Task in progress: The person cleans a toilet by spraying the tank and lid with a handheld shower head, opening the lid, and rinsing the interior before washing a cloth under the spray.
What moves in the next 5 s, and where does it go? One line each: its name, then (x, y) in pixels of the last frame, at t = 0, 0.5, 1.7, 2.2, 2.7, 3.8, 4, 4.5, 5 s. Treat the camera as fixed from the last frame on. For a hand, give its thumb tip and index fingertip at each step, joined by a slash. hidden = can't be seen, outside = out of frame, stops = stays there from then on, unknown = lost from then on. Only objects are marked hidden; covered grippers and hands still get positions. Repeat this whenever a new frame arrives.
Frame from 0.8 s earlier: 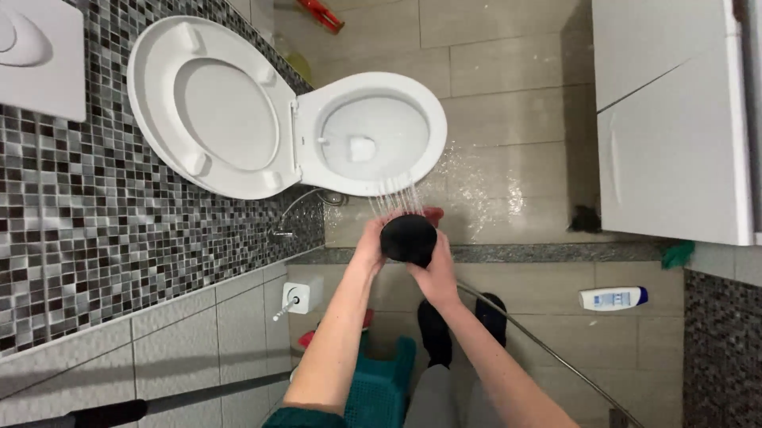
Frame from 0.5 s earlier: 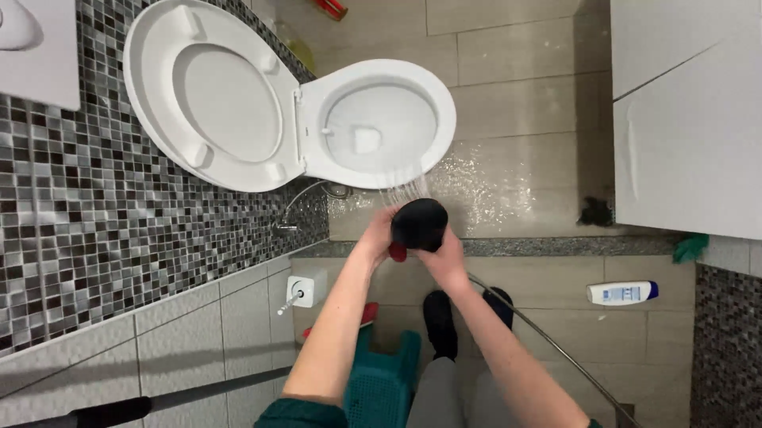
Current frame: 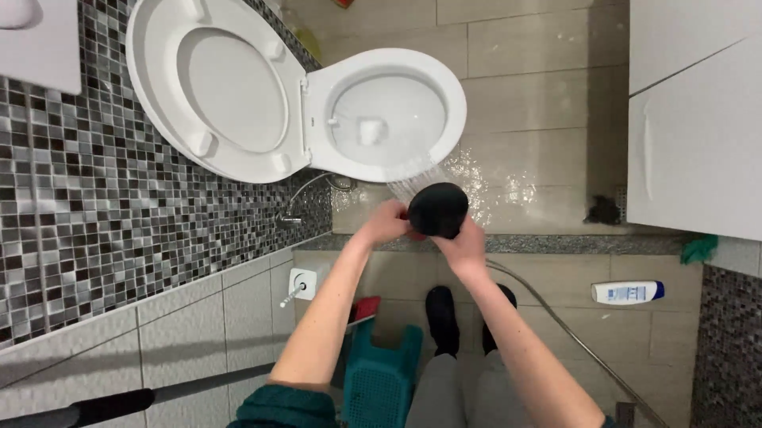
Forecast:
black handheld shower head: (438, 210) (427, 227) (410, 251) (432, 232) (408, 237) (401, 241) (402, 240) (432, 255) (524, 315)
red cloth: (414, 231) (428, 192) (421, 219) (408, 202) (413, 203) (411, 214) (411, 216) (414, 222) (505, 286)
left hand: (420, 219)/(412, 225) (427, 191)/(422, 190) (400, 205)/(400, 211) (419, 211)/(414, 198) (407, 195)/(414, 201) (417, 217)/(418, 216) (415, 201)/(416, 208) (424, 216)/(422, 211) (530, 288)/(527, 276)
right hand: (432, 228)/(446, 207) (422, 243)/(441, 211) (407, 264)/(413, 246) (421, 253)/(440, 230) (412, 260)/(428, 218) (418, 242)/(408, 224) (421, 241)/(411, 219) (440, 268)/(450, 235) (528, 335)/(552, 304)

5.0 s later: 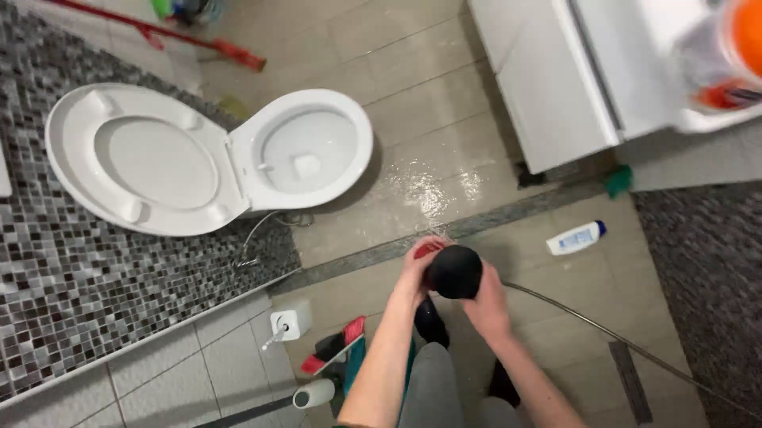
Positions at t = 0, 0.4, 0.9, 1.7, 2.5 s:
black handheld shower head: (454, 272) (643, 360) outside outside outside
red cloth: (427, 251) (594, 339) outside outside outside
left hand: (447, 246)/(443, 237) (632, 327)/(622, 313) outside outside outside
right hand: (462, 288)/(473, 254) (630, 384)/(664, 357) outside outside outside

